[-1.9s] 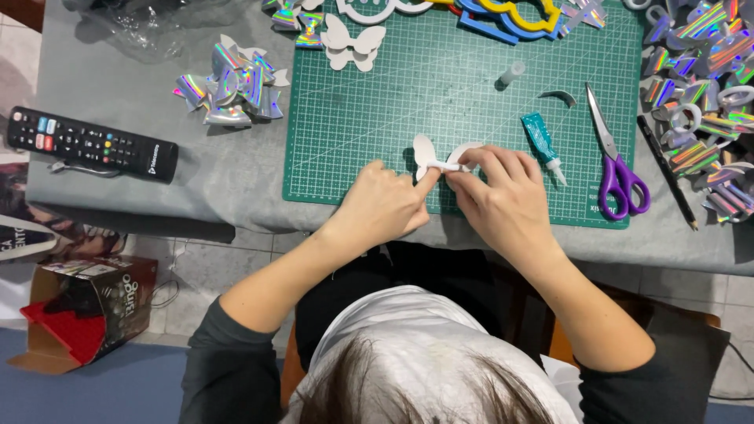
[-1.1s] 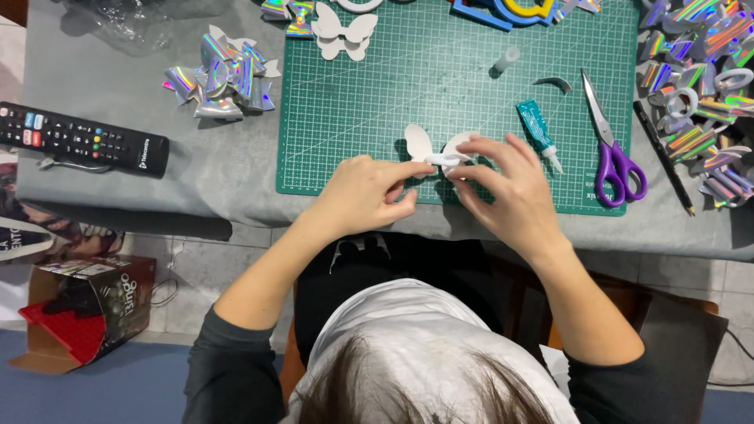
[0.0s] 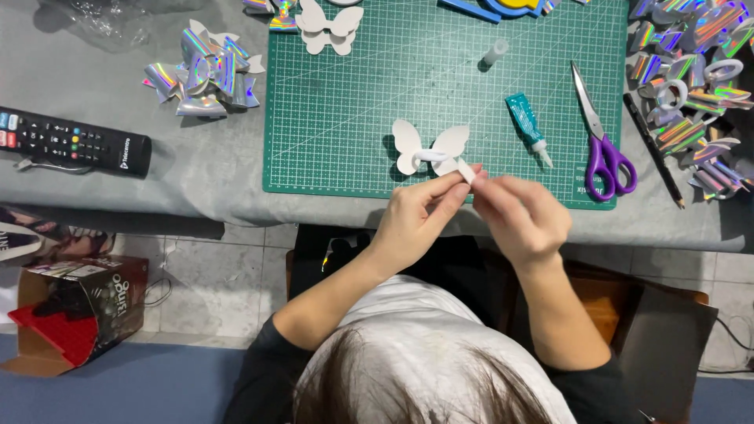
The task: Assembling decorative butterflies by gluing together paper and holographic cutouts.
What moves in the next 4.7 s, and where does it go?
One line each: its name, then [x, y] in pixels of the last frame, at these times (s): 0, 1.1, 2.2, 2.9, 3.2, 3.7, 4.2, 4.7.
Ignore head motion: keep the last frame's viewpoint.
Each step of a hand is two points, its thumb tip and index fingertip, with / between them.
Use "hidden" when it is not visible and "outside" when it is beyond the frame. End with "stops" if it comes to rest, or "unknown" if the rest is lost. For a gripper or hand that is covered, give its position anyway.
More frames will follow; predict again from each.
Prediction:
small holographic strip: [465, 171] [452, 187] stops
teal glue tube: [527, 126] [567, 151] [537, 174] [537, 173] [538, 172] [541, 172] [544, 171] [514, 134]
left hand: [465, 190]/[477, 169] [449, 183]/[458, 179] [454, 198]/[459, 187] [457, 201]/[464, 189] [460, 201]/[466, 191] [461, 202]/[465, 192] [461, 202]/[467, 192] [455, 198]/[466, 184]
right hand: [483, 183]/[482, 178] [556, 151]/[558, 147] [535, 181]/[527, 178] [539, 182]/[529, 180] [542, 180]/[528, 180] [546, 182]/[533, 180] [545, 181]/[538, 177] [528, 135]/[540, 121]

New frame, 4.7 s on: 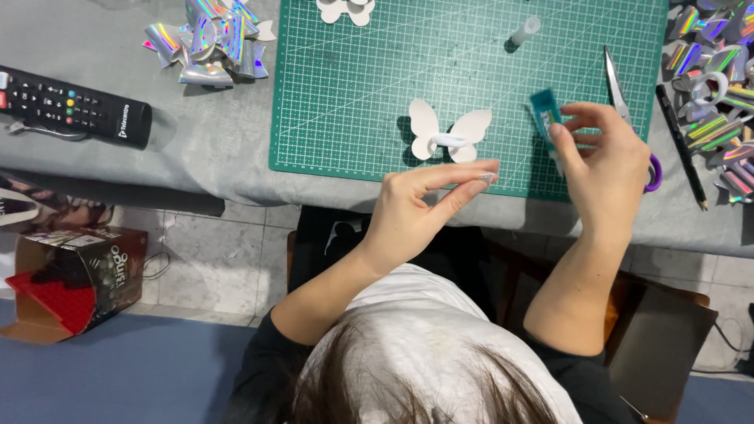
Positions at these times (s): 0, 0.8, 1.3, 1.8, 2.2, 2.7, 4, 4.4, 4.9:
white and holographic butterfly bow with ring: [448, 134] [448, 134] [448, 137] [442, 135] [450, 140] [470, 137] [484, 135] stops
small holographic strip: [488, 178] [499, 173] [506, 102] [492, 83] [490, 78] [572, 127] [503, 147] stops
teal glue tube: [548, 121] [557, 108] stops
left hand: [479, 188]/[491, 173] [478, 178]/[499, 160] [420, 141]/[425, 112] [438, 134]/[430, 101] [455, 149]/[449, 141] [463, 146]/[468, 141] [468, 153]/[473, 130] [471, 151]/[474, 130] [475, 149]/[476, 130]
right hand: [556, 124]/[571, 108] [497, 193]/[505, 183] [485, 140]/[507, 102] [472, 127]/[492, 83] [479, 120]/[492, 77] [572, 134]/[596, 126] [501, 144]/[537, 131] stops

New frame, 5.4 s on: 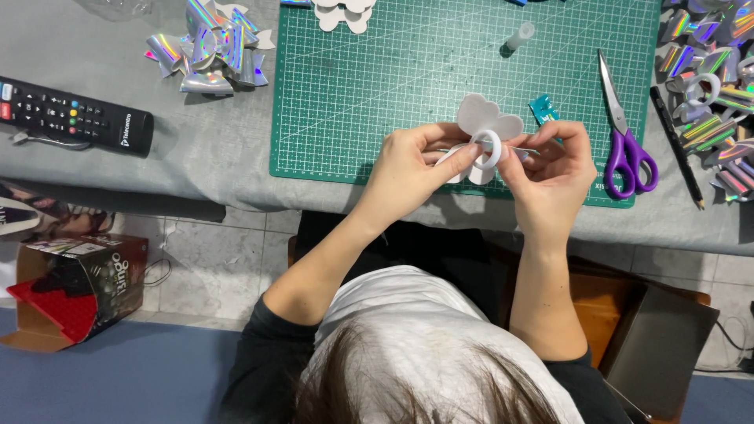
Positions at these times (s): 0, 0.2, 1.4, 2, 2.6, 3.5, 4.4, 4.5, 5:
white and holographic butterfly bow with ring: [484, 140] [484, 141] [478, 148] [476, 165] [499, 180] [499, 253] [489, 259] [492, 261] [496, 265]
small holographic strip: [507, 150] [506, 149] [515, 155] hidden hidden [495, 229] [487, 248] hidden hidden
left hand: [476, 152]/[474, 134] [474, 150]/[471, 128] [470, 152]/[473, 138] [465, 170]/[475, 149] [481, 185]/[484, 162] [476, 243]/[499, 244] [470, 239]/[482, 248] [479, 248]/[501, 258] [476, 246]/[494, 254]
right hand: [500, 147]/[534, 138] [500, 146]/[535, 138] [498, 151]/[529, 144] [488, 166]/[503, 145] [504, 177]/[514, 154] [500, 232]/[512, 229] [519, 255]/[507, 256] [515, 257]/[508, 255] [533, 256]/[516, 253]

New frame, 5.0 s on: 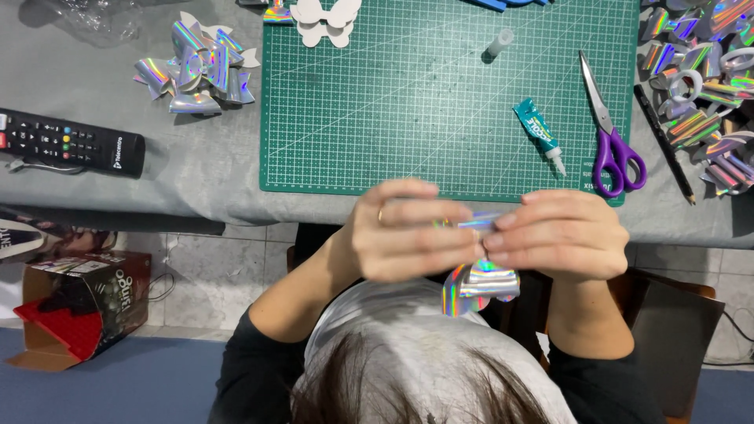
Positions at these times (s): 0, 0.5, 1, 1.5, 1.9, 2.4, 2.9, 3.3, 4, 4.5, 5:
white and holographic butterfly bow with ring: [481, 261] [473, 184] [484, 179] [482, 174] [486, 162] [481, 150] [484, 154] [480, 155] [449, 172] stops
left hand: [460, 243]/[477, 250] [457, 190]/[457, 171] [460, 188]/[453, 180] [459, 187]/[456, 178] [465, 186]/[469, 170] [468, 196]/[465, 164] [480, 202]/[470, 165] [463, 167]/[465, 143] [442, 180]/[450, 161] [446, 171]/[447, 154] [441, 179]/[445, 165]
right hand: [517, 251]/[501, 249] [478, 181]/[495, 152] [471, 183]/[506, 149] [470, 180]/[510, 149] [482, 165]/[519, 150] [473, 176]/[510, 143] [480, 169]/[511, 146] [478, 165]/[512, 141] [463, 175]/[494, 154] [462, 174]/[492, 152] [462, 171]/[500, 160]

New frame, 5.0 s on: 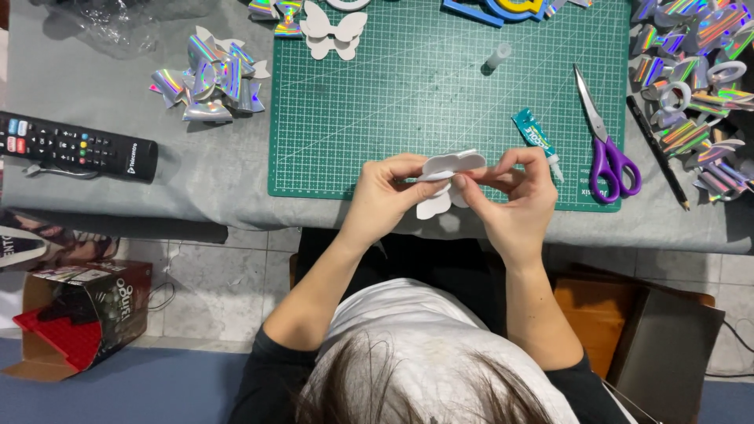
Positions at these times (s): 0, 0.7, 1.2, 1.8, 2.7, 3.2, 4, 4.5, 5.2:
white and holographic butterfly bow with ring: [447, 180] [442, 189] [455, 196] [464, 188] [468, 193] [467, 191] [462, 187] [454, 195] [455, 196]
small holographic strip: hidden hidden [463, 190] [473, 183] [478, 189] [479, 189] [473, 184] [467, 188] [476, 196]
purple-handled scissors: [602, 141] [602, 141] [606, 150] [492, 262] [479, 232] [478, 229] [478, 226] [593, 165] [583, 159]
left hand: [441, 185]/[445, 171] [441, 191]/[446, 177] [453, 197]/[458, 185] [461, 191]/[464, 179] [470, 195]/[472, 188] [470, 194]/[469, 191] [465, 190]/[467, 184] [456, 197]/[463, 186] [458, 208]/[465, 183]
right hand: [461, 177]/[498, 167] [457, 184]/[487, 170] [612, 195]/[636, 155] [469, 308]/[475, 291] [446, 272]/[463, 251] [444, 266]/[465, 256] [450, 259]/[464, 262] [575, 199]/[605, 163] [494, 197]/[499, 181]

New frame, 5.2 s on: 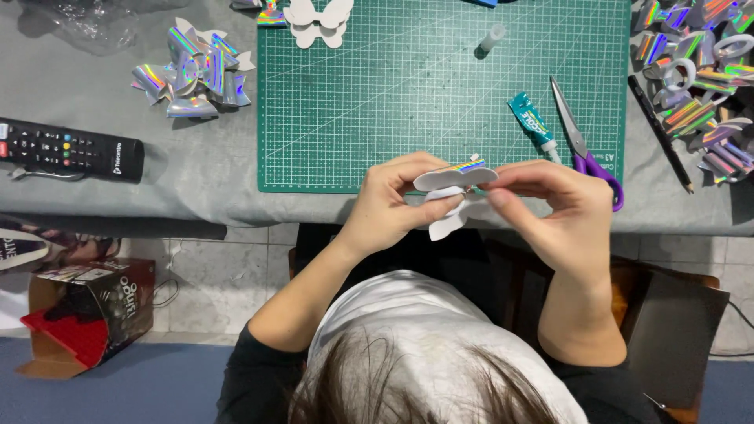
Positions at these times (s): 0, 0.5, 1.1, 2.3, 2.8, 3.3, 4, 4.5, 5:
white and holographic butterfly bow with ring: [452, 192] [457, 205] [454, 210] [459, 219] [457, 220] [464, 243] [462, 265] [464, 259] [468, 257]
small holographic strip: [474, 192] [468, 202] [461, 215] [468, 222] [464, 224] [466, 244] [469, 272] [469, 265] hidden
teal glue tube: [533, 124] [533, 124] [533, 124] [533, 124] [533, 124] [534, 128] [586, 188] [556, 235] [551, 231]
left hand: [455, 205]/[462, 179] [446, 209]/[457, 193] [447, 212]/[457, 197] [462, 230]/[465, 204] [458, 229]/[461, 207] [449, 233]/[459, 236] [441, 253]/[461, 273] [440, 251]/[459, 267] [438, 256]/[461, 266]
right hand: [493, 192]/[497, 176] [479, 200]/[484, 189] [471, 205]/[484, 197] [478, 215]/[484, 199] [472, 218]/[486, 208] [528, 154]/[542, 140] [599, 182]/[589, 173] [554, 245]/[542, 238] [547, 243]/[534, 239]

